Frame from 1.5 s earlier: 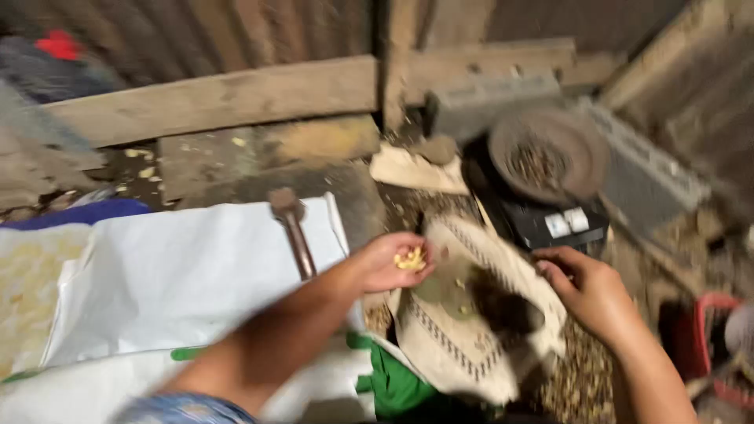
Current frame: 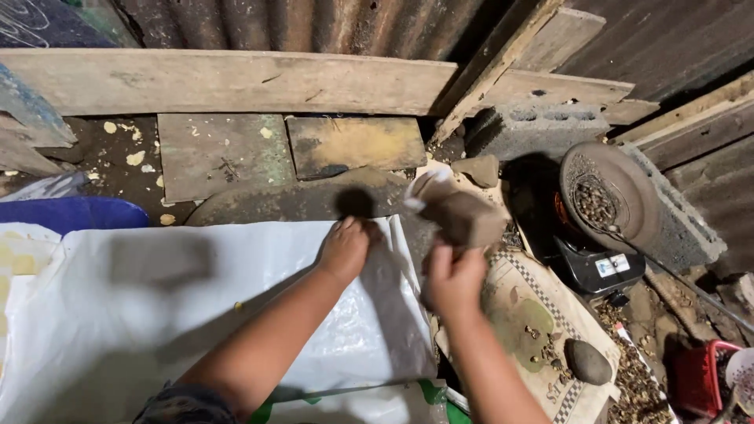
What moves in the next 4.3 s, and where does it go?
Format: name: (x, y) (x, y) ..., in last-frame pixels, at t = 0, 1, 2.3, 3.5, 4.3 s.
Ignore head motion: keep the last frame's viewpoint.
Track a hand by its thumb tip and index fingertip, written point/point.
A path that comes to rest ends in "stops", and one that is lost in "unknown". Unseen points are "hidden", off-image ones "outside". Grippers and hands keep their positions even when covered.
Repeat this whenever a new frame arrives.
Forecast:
metal hammer with brown handle: (462, 226) (411, 234) (388, 224) (366, 226) (391, 240)
left hand: (363, 243)/(372, 236) (363, 245)/(360, 238) (340, 243)/(337, 238) (318, 269)/(310, 251) (350, 267)/(348, 263)
right hand: (438, 239)/(440, 234) (397, 242)/(412, 244) (384, 235)/(401, 229) (358, 235)/(376, 236) (381, 247)/(397, 253)

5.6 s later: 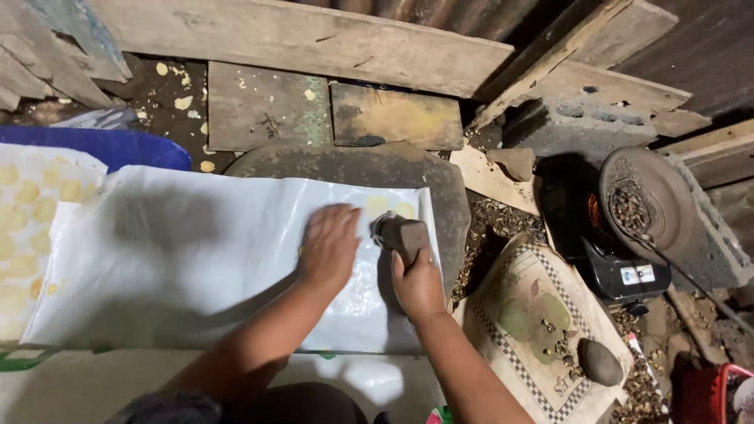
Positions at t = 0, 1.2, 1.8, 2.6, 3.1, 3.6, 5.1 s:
metal hammer with brown handle: (406, 246) (402, 221) (387, 220) (380, 228) (392, 288) (401, 279) (424, 286)
white plastic sack with green print: (289, 377) (289, 377) (289, 377) (289, 377) (289, 377) outside (364, 367)
left hand: (361, 241)/(358, 210) (345, 240)/(354, 224) (328, 240)/(326, 219) (321, 234)/(322, 213) (207, 276)/(213, 263) outside outside
right hand: (403, 252)/(415, 242) (390, 226)/(410, 218) (374, 226)/(390, 226) (372, 233)/(392, 226) (385, 299)/(408, 282) (388, 291)/(413, 277) (411, 303)/(433, 281)

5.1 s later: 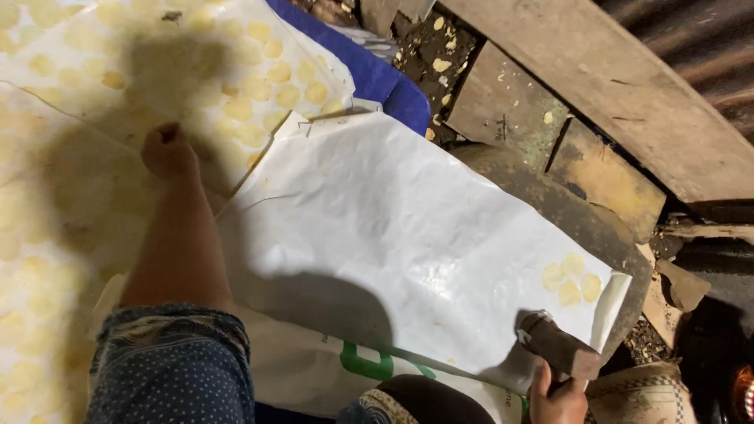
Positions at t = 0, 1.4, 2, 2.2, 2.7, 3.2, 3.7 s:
metal hammer with brown handle: (558, 357) (654, 343) (622, 278) (584, 299) (564, 256) (565, 246) (574, 239)
left hand: (177, 125)/(172, 124) (583, 255)/(582, 258) (516, 224)/(521, 220) (540, 243)/(544, 238) (514, 251)/(519, 239) (523, 265)/(525, 252) (517, 262)/(523, 253)
right hand: (538, 364)/(567, 357) (638, 348)/(636, 356) (614, 280)/(627, 288) (578, 303)/(593, 307) (557, 265)/(569, 269) (557, 253)/(575, 256) (563, 247)/(578, 254)

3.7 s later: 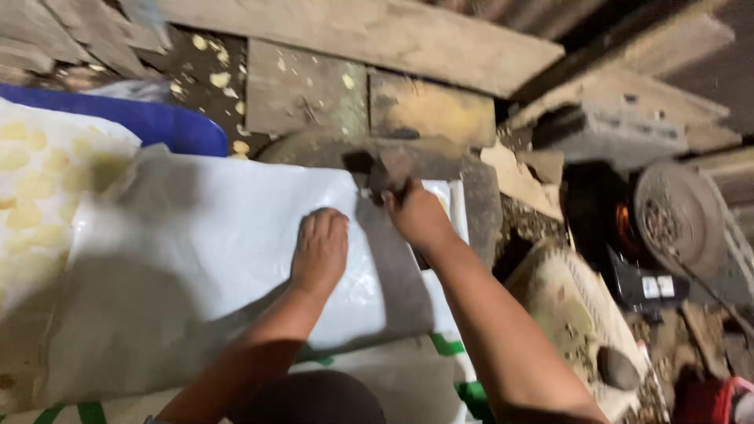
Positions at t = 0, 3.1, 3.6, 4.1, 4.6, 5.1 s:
metal hammer with brown handle: (397, 183) hidden hidden hidden (371, 259) (371, 259)
long-handled wire strainer: (672, 254) (700, 264) (686, 269) stops
handful of brown roasted seeds: hidden hidden hidden (634, 209) (571, 293) hidden
right hand: (389, 195)/(411, 193) (735, 328)/(724, 314) (651, 202)/(670, 210) (635, 210)/(632, 211) (634, 295)/(629, 280) (640, 416)/(659, 390)

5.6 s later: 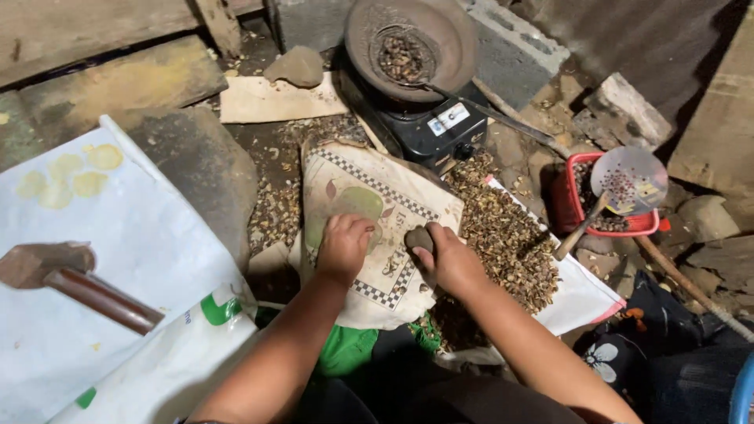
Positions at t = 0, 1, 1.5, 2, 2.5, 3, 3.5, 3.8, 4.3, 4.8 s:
round dark grey stone: (421, 241) (402, 217) (404, 224) (406, 226) (397, 233) (416, 229) (399, 214) (395, 229) (387, 211) (395, 226)
left hand: (369, 237)/(373, 227) (364, 234)/(363, 223) (368, 232)/(369, 223) (370, 231)/(370, 220) (369, 231)/(369, 220) (382, 238)/(382, 227) (359, 234)/(358, 222) (369, 230)/(370, 219) (355, 233)/(357, 218) (369, 234)/(366, 225)
right hand: (416, 252)/(429, 231) (397, 228)/(407, 203) (399, 233)/(409, 213) (402, 236)/(406, 213) (392, 245)/(401, 219) (413, 242)/(423, 216) (394, 223)/(400, 202) (392, 246)/(390, 214) (383, 221)/(393, 200) (394, 240)/(394, 212)

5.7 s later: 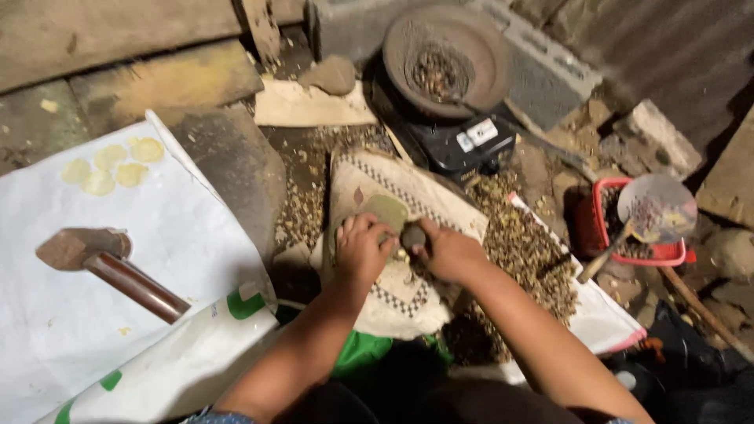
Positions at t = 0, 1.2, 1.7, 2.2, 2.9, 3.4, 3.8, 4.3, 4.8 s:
round dark grey stone: (413, 237) (413, 221) (408, 240) (405, 225) (415, 232) (406, 221) (406, 220) (383, 230) (393, 215)
left hand: (393, 242)/(389, 231) (378, 244)/(374, 229) (387, 237)/(385, 229) (375, 238)/(375, 225) (389, 235)/(388, 225) (373, 237)/(372, 224) (382, 232)/(379, 220) (361, 247)/(362, 232) (359, 243)/(363, 233)
right hand: (416, 251)/(420, 227) (410, 229)/(424, 204) (411, 255)/(412, 227) (405, 237)/(413, 211) (413, 246)/(422, 222) (405, 231)/(414, 205) (405, 231)/(416, 211) (390, 248)/(384, 219) (390, 224)/(396, 199)

